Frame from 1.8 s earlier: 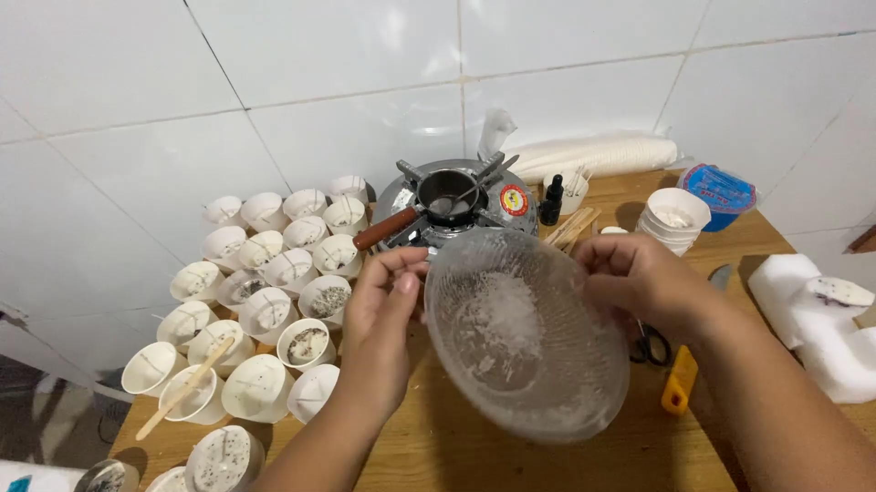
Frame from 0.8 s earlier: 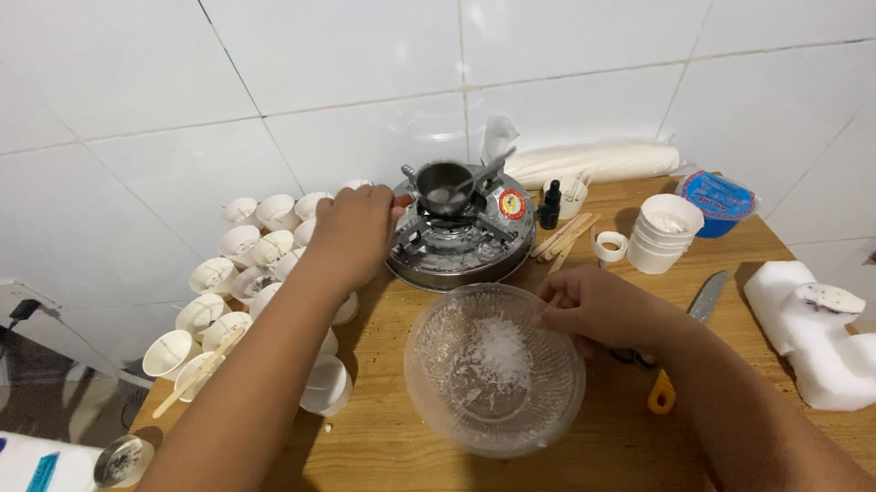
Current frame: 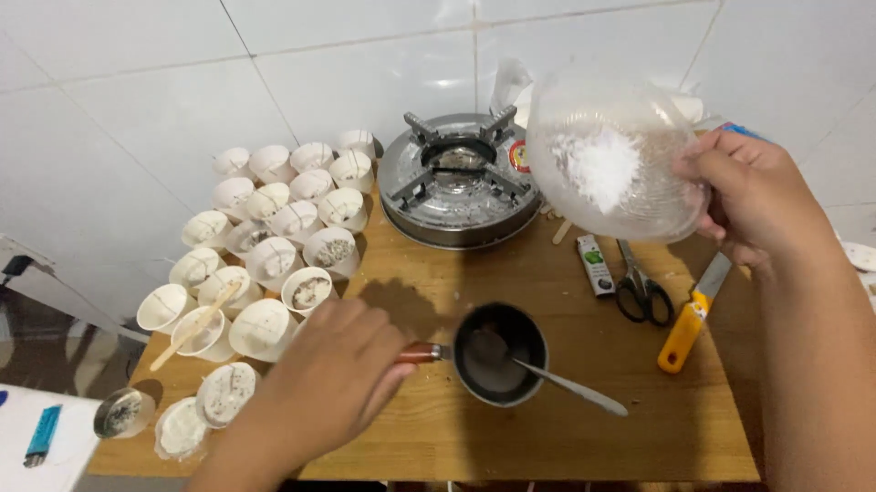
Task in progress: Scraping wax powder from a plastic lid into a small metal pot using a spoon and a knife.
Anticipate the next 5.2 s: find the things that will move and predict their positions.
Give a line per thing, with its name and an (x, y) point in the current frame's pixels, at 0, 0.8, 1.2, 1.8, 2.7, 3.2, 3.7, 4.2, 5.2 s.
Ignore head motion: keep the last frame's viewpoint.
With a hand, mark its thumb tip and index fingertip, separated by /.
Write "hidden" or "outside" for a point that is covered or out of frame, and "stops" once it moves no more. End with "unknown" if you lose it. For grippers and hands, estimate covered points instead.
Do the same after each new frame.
clear ribbed plastic bowl: (616, 154) (531, 201) (517, 203) (485, 186) (493, 220) (489, 223) (486, 222) (461, 214) (457, 241)
small metal pot with wooden handle: (498, 354) (529, 360) (524, 358) (501, 358) stops
metal spoon: (550, 377) (573, 369) (567, 365) (567, 365) (551, 350) (543, 350) (552, 344) (585, 331) (512, 204)
left hand: (414, 370)/(403, 350) (469, 376)/(446, 369) (466, 385)/(445, 356) (412, 191)/(410, 140) (394, 233)/(412, 189) (392, 240)/(427, 195) (389, 237)/(424, 191) (365, 222)/(387, 175) (353, 233)/(394, 182)
right hand: (680, 164)/(693, 167) (598, 199)/(600, 191) (589, 203)/(589, 187) (575, 206)/(562, 190) (604, 357)/(584, 344) (595, 341)/(589, 359) (630, 307)/(606, 325) (767, 294)/(720, 313) (611, 222)/(590, 209)

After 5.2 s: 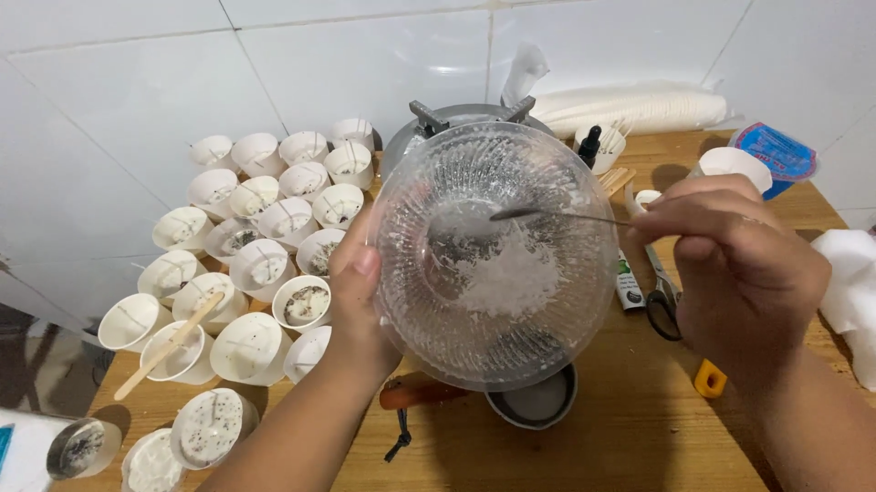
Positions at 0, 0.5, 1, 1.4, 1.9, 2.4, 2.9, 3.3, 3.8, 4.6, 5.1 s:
clear ribbed plastic bowl: (494, 256) (499, 262) (489, 260) (484, 260) (481, 263) (481, 264) (427, 221) (405, 206) (415, 213) (450, 232) (482, 260)
metal spoon: (575, 216) (560, 227) (596, 247) (561, 280) (588, 269) (590, 262) (608, 279) (566, 324) (564, 340) (600, 263) (577, 254)
left hand: (373, 247)/(414, 182) (384, 247)/(421, 188) (392, 244)/(429, 195) (387, 223)/(424, 192) (376, 220)/(423, 196) (374, 220)/(422, 198) (306, 199)/(385, 180) (272, 205)/(345, 166) (286, 205)/(354, 165) (363, 232)/(385, 189) (395, 250)/(421, 205)
right hand: (692, 240)/(652, 221) (658, 255)/(619, 242) (693, 202)/(650, 220) (615, 232)/(589, 253) (656, 202)/(631, 231) (667, 202)/(642, 224) (674, 194)/(660, 228) (649, 275)/(612, 303) (655, 329)/(617, 347) (667, 187)/(643, 223) (656, 215)/(619, 237)

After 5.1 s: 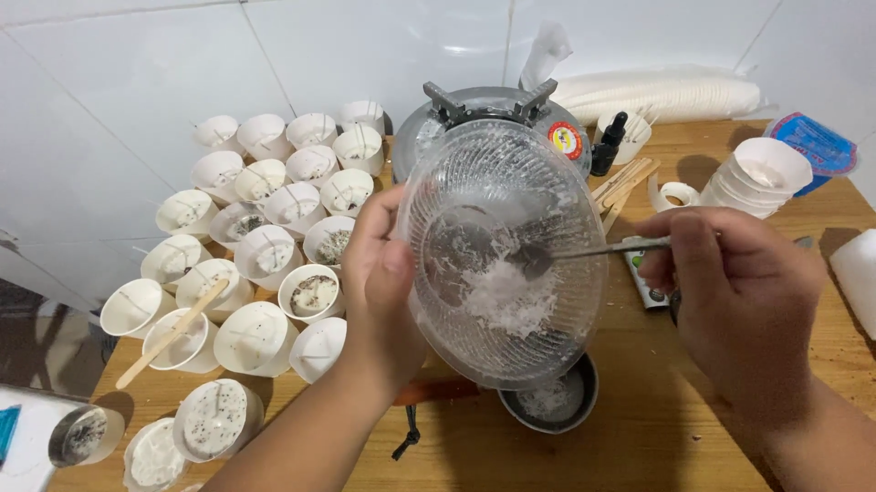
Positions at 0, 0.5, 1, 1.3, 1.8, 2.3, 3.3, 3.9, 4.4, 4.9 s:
clear ribbed plastic bowl: (501, 254) (503, 257) (501, 256) (501, 256) (499, 256) (465, 227) (432, 199) (442, 201) (467, 205) (494, 221)
metal spoon: (602, 250) (589, 269) (619, 243) (617, 240) (614, 238) (632, 261) (605, 334) (619, 309) (639, 231) (604, 255)
left hand: (408, 242)/(435, 194) (402, 230)/(437, 188) (394, 227)/(431, 192) (393, 226)/(435, 195) (396, 226)/(435, 196) (353, 203)/(404, 204) (311, 201)/(368, 167) (357, 220)/(361, 168) (392, 233)/(375, 161) (429, 252)/(407, 169)
right hand: (690, 209)/(647, 232) (649, 226)/(620, 246) (696, 191)/(666, 220) (699, 195)/(670, 220) (699, 190)/(668, 218) (720, 180)/(692, 218) (718, 313)/(649, 327) (750, 206)/(681, 267) (757, 174)/(716, 201) (699, 276)/(662, 275)

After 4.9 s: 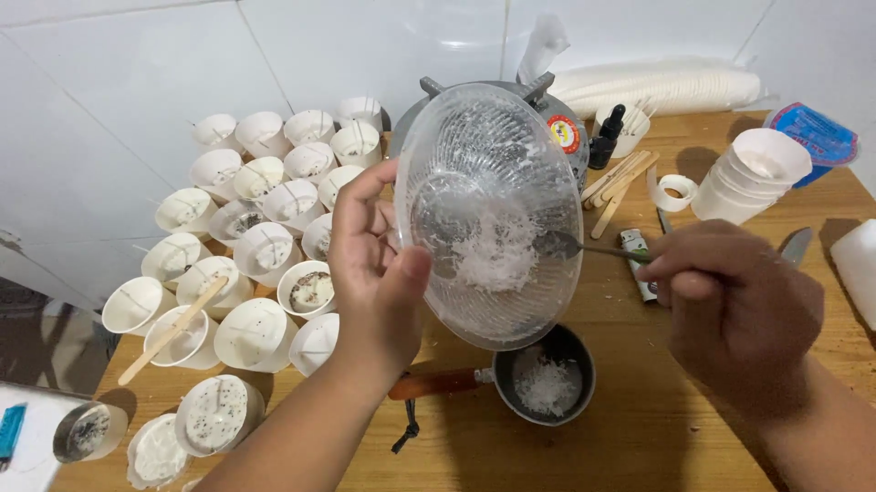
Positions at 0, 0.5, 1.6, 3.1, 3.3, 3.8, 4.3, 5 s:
clear ribbed plastic bowl: (489, 216) (496, 224) (491, 230) (463, 210) (464, 211) (492, 218) (540, 260) (543, 252)
metal spoon: (600, 249) (590, 255) (609, 246) (585, 336) (589, 333) (639, 215) (562, 250) (558, 220)
left hand: (422, 247)/(402, 166) (420, 240)/(408, 172) (400, 233)/(414, 172) (370, 207)/(392, 184) (369, 210)/(394, 190) (394, 227)/(418, 180) (417, 237)/(477, 193) (411, 234)/(470, 180)
right hand: (694, 268)/(659, 268) (652, 205)/(631, 241) (708, 193)/(669, 230) (700, 353)/(640, 350) (717, 339)/(654, 345) (721, 164)/(701, 186) (655, 274)/(604, 259) (677, 242)/(622, 228)

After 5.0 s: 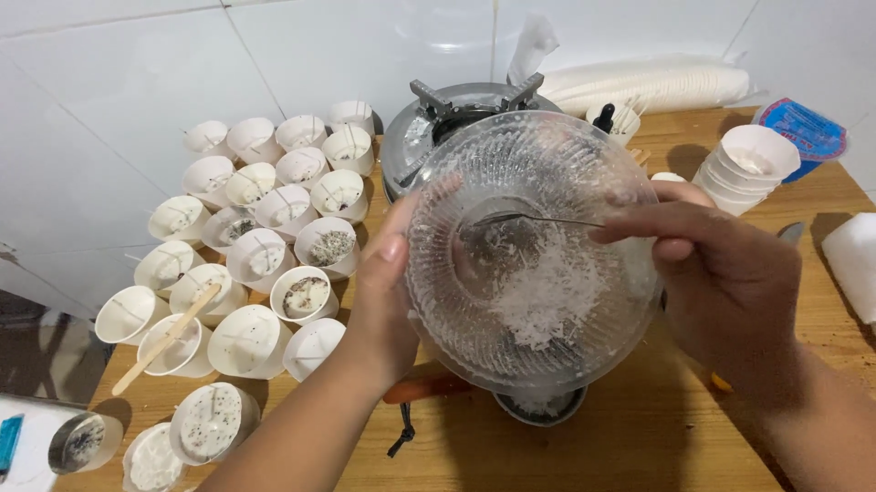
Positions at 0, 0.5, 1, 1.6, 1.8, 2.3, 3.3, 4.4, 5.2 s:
clear ribbed plastic bowl: (532, 253) (526, 278) (526, 268) (526, 249) (523, 242) (504, 243) (499, 234) (524, 254) (491, 230)
metal spoon: (547, 220) (534, 266) (556, 272) (537, 251) (545, 270) (560, 266) (568, 265) (537, 294) (581, 228)
left hand: (398, 238)/(459, 182) (428, 310)/(471, 204) (425, 278)/(530, 199) (433, 265)/(453, 167) (426, 258)/(441, 165) (433, 274)/(439, 165) (393, 268)/(409, 155) (417, 279)/(457, 171) (397, 251)/(410, 163)
right hand: (665, 241)/(612, 227) (621, 293)/(583, 274) (668, 263)/(609, 272) (658, 260)/(592, 253) (662, 273)/(600, 271) (608, 330)/(589, 304) (668, 308)/(601, 278) (623, 332)/(565, 311) (666, 239)/(625, 257)

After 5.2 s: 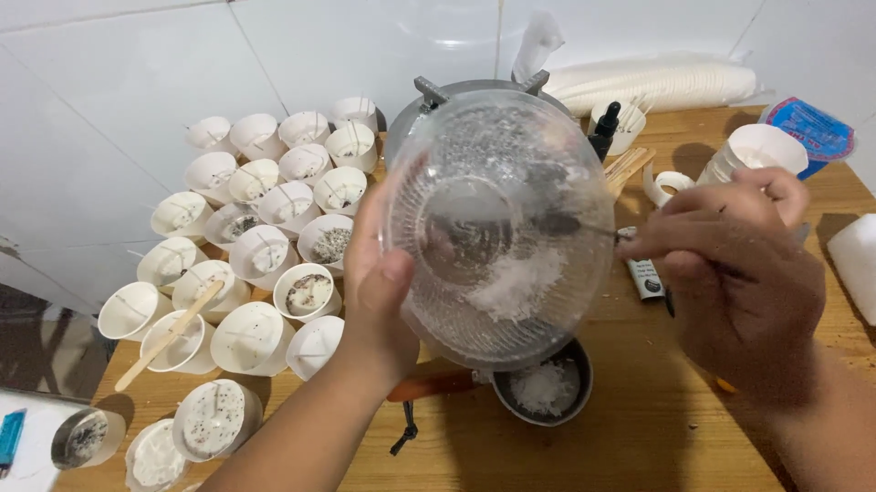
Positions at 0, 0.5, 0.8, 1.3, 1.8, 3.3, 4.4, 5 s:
clear ribbed plastic bowl: (495, 230) (471, 214) (474, 215) (472, 213) (483, 219) (436, 190) (487, 218) (504, 234)
metal spoon: (586, 228) (549, 273) (553, 271) (600, 247) (597, 252) (596, 317) (637, 220) (592, 249)
left hand: (403, 250)/(414, 161) (382, 240)/(382, 160) (387, 248)/(394, 156) (389, 235)/(381, 156) (411, 234)/(409, 159) (355, 214)/(350, 144) (396, 253)/(401, 158) (425, 260)/(431, 167)
right hand: (672, 240)/(629, 258) (599, 317)/(586, 316) (606, 314)/(590, 313) (652, 222)/(613, 269) (639, 213)/(615, 246) (667, 306)/(627, 305) (731, 190)/(668, 212) (640, 218)/(609, 243)

